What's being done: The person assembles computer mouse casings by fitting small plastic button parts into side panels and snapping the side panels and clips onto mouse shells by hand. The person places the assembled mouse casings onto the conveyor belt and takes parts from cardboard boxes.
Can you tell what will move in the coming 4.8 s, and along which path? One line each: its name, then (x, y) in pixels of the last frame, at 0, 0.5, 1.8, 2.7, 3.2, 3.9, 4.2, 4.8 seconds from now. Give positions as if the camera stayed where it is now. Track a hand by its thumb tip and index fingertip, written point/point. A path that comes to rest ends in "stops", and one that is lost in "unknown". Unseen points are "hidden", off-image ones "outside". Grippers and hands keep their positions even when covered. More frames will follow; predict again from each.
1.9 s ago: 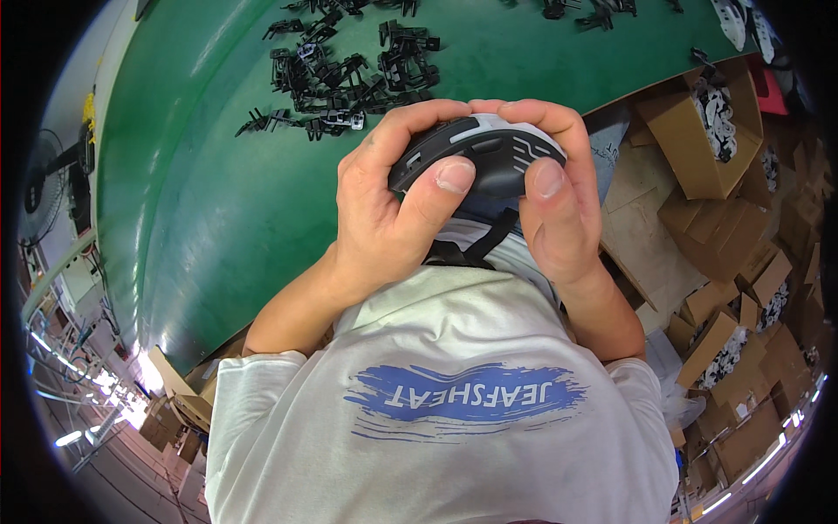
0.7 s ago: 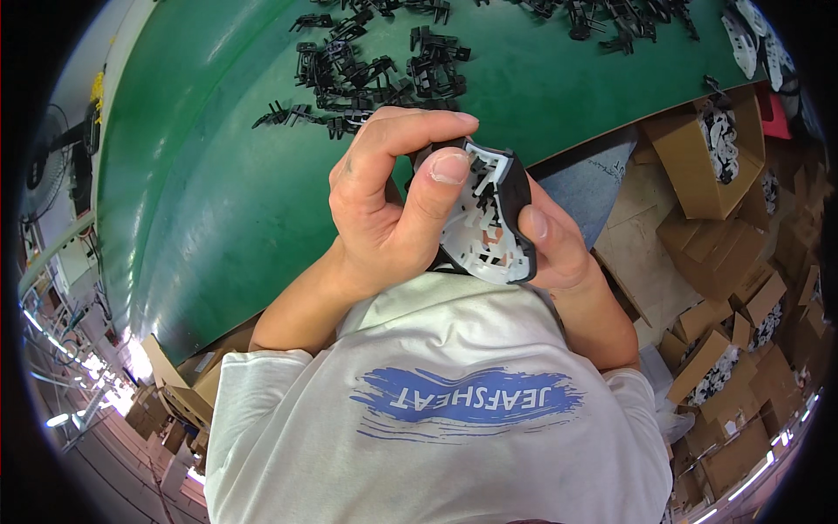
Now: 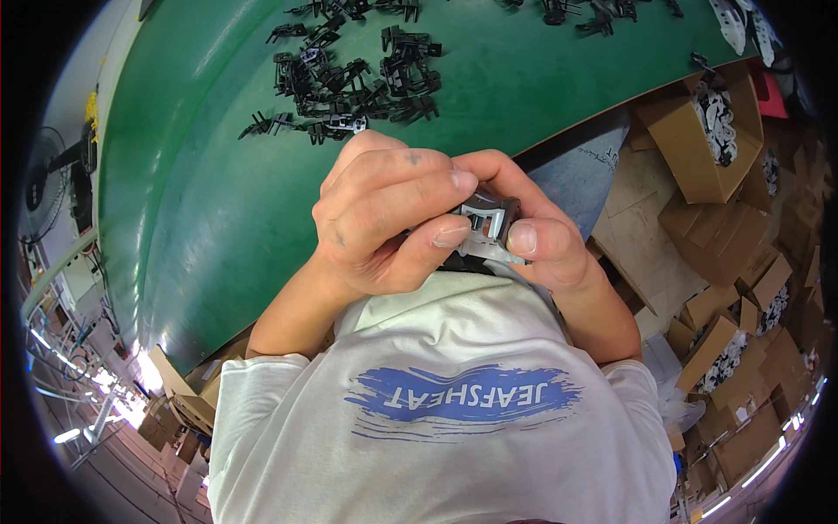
black and white mouse casing: (482, 229) (477, 234) (501, 216) (490, 246) (492, 249) (489, 198) (460, 183) (413, 107)
left hand: (469, 220)/(462, 180) (452, 213)/(442, 174) (467, 211)/(468, 125) (456, 241)/(467, 178) (441, 232)/(455, 184) (495, 268)/(450, 90) (514, 281)/(392, 70) (450, 192)/(355, 56)
right hand: (519, 232)/(442, 173) (523, 224)/(432, 179) (577, 155)/(460, 153) (523, 228)/(447, 186) (527, 220)/(444, 194) (559, 178)/(470, 147) (517, 199)/(460, 120) (420, 170)/(478, 19)

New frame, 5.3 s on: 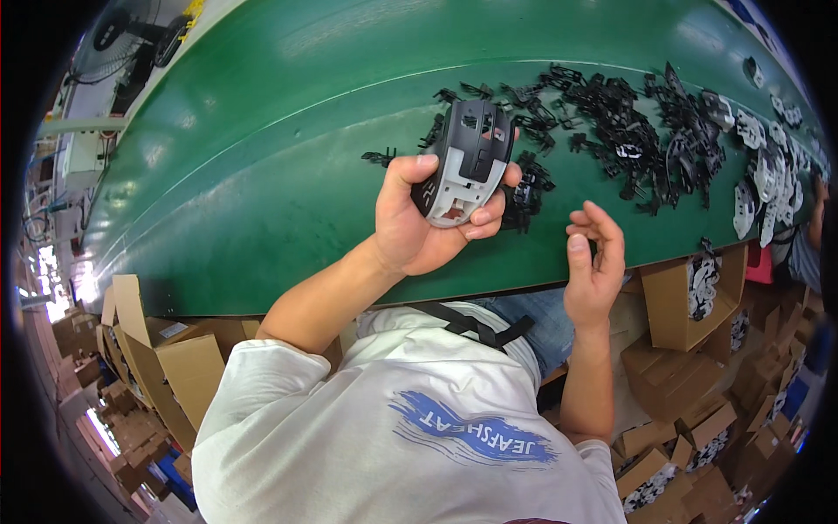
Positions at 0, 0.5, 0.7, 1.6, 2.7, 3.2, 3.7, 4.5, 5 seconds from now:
black and white mouse casing: (465, 162) (430, 131) (436, 135) (143, 379) hidden hidden hidden hidden hidden
white mouse shell with black front: (744, 210) (744, 210) (744, 210) (744, 210) (744, 210) (741, 211) (722, 205) (287, 189) (316, 180)
left hand: (426, 149)/(511, 134) (374, 128)/(488, 113) (387, 151)/(484, 106) (149, 374)/(139, 380) (128, 328)/(124, 322) (300, 166)/(295, 142) (479, 221)/(487, 177) (283, 180)/(282, 169) (307, 168)/(293, 153)
right hand: (577, 235)/(590, 205) (546, 242)/(555, 218) (559, 235)/(567, 215) (535, 193)/(547, 152) (515, 218)/(522, 189) (739, 218)/(757, 216) (722, 235)/(750, 209) (700, 244)/(703, 235) (665, 178)/(672, 172)

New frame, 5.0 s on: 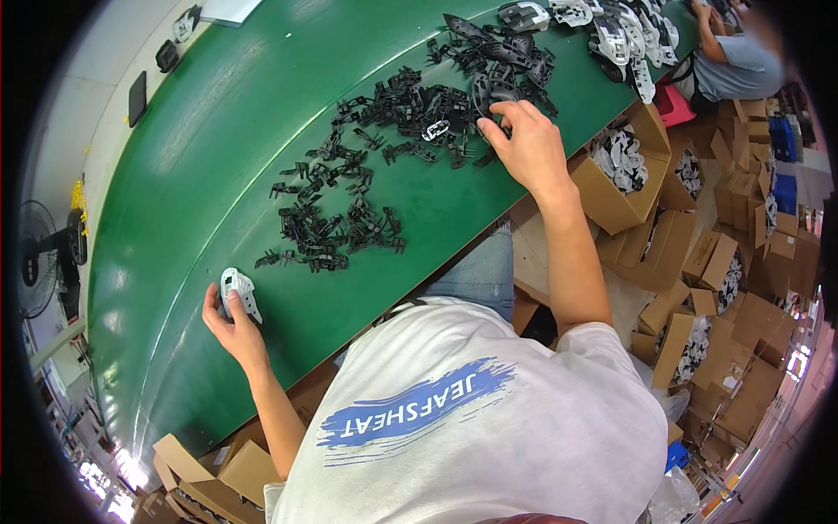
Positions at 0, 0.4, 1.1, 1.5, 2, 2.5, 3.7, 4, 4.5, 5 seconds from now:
black curved side panel: (482, 98) (402, 140) (314, 213) (310, 208) (347, 225) (351, 231) (357, 240) (361, 248) (362, 249) (372, 264)
small black button part: hidden hidden hidden (363, 245) (366, 223) (388, 207) (369, 237) (373, 240) (373, 247) (379, 256)
left hand: (229, 291)/(215, 285) (378, 253)/(353, 194) (299, 224)/(334, 195) (287, 222)/(327, 191) (338, 246)/(364, 217) (358, 254)/(362, 226) (366, 267)/(345, 222) (371, 272)/(349, 222) (385, 285)/(354, 219) (393, 296)/(366, 220)
right hand: (490, 120)/(497, 109) (438, 172)/(437, 160) (334, 295)/(341, 267) (374, 257)/(363, 235) (381, 218)/(377, 200) (398, 208)/(391, 184) (378, 251)/(384, 254) (379, 255)/(386, 256) (379, 263)/(384, 262) (391, 270)/(397, 271)

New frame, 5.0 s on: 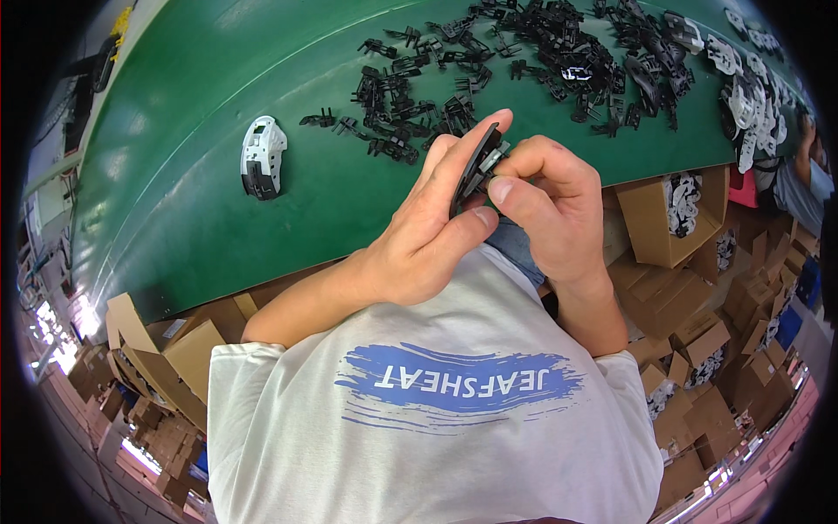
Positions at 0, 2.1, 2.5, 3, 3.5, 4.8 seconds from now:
black curved side panel: (473, 168) (470, 183) (463, 202) (459, 184) (473, 199) (484, 185)
small black button part: (490, 162) (485, 186) (479, 189) (472, 192) (482, 212) hidden
left hand: (481, 216)/(488, 116) (460, 189)/(471, 170) (456, 212)/(468, 192) (450, 204)/(446, 176) (458, 219)/(458, 170) (267, 147)/(246, 132)
right hand: (499, 186)/(503, 190) (494, 199)/(496, 160) (489, 208)/(497, 181) (495, 198)/(502, 174) (493, 215)/(484, 194) (494, 202)/(498, 199)

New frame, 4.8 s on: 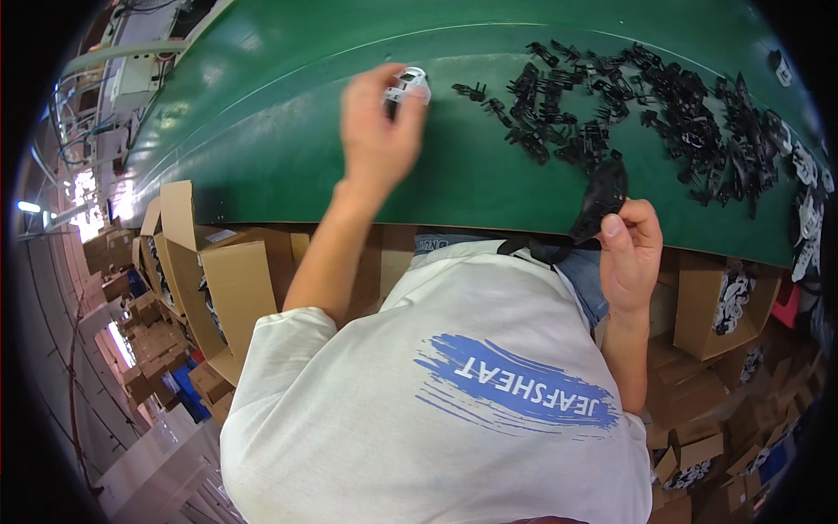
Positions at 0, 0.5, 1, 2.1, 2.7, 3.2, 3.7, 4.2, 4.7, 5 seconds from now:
white mouse shell with black front: (407, 92) (447, 132) (550, 196) (551, 188) (580, 228) (589, 217) (584, 208) (564, 206) stops
black curved side panel: (601, 200) (564, 188) (590, 202) (582, 190) (607, 236) (617, 231) (609, 213) (600, 194) (606, 199) (598, 196)
left hand: (416, 92)/(400, 70) (449, 127)/(436, 108) (528, 171)/(537, 155) (543, 193)/(534, 158) (578, 216)/(577, 195) (598, 173)/(595, 182) (591, 168)/(589, 172) (573, 196)/(563, 178) (574, 179)/(573, 184) (573, 177)/(571, 180)
right hand: (606, 218)/(608, 217) (578, 202)/(572, 194) (589, 218)/(604, 203) (558, 245)/(585, 188) (620, 236)/(616, 177) (655, 198)/(617, 138) (626, 196)/(632, 134) (611, 213)/(612, 141) (623, 211)/(630, 147) (610, 207)/(603, 144)

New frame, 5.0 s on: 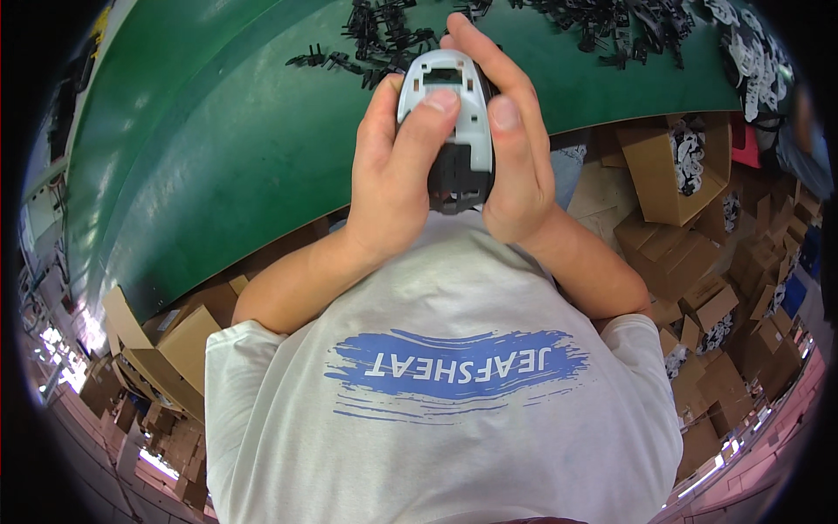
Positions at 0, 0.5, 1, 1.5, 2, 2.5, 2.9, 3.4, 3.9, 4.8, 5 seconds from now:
white mouse shell with black front: (445, 131) (469, 170) (473, 188) (452, 156) (471, 134) (464, 134) (476, 136) (474, 137) (450, 147) (387, 147) (381, 141)
black curved side panel: (487, 98) (525, 164) (524, 189) (512, 159) (500, 133) (503, 137) (505, 140) (490, 141) (483, 153) (391, 116) (364, 84)
left hand: (444, 90)/(449, 96) (481, 193)/(466, 133) (484, 223)/(443, 182) (466, 155)/(443, 134) (453, 68)/(454, 90) (438, 58)/(452, 88) (452, 49)/(471, 91) (456, 54)/(466, 92) (428, 53)/(472, 88) (339, 78)/(396, 81) (315, 105)/(373, 88)
right hand: (506, 103)/(468, 37) (527, 191)/(479, 91) (548, 127)/(463, 152) (502, 116)/(467, 126) (529, 88)/(475, 89) (489, 74)/(455, 65) (535, 67)/(476, 68) (509, 81)/(479, 67) (527, 73)/(468, 66) (393, 196)/(421, 78) (366, 209)/(358, 97)

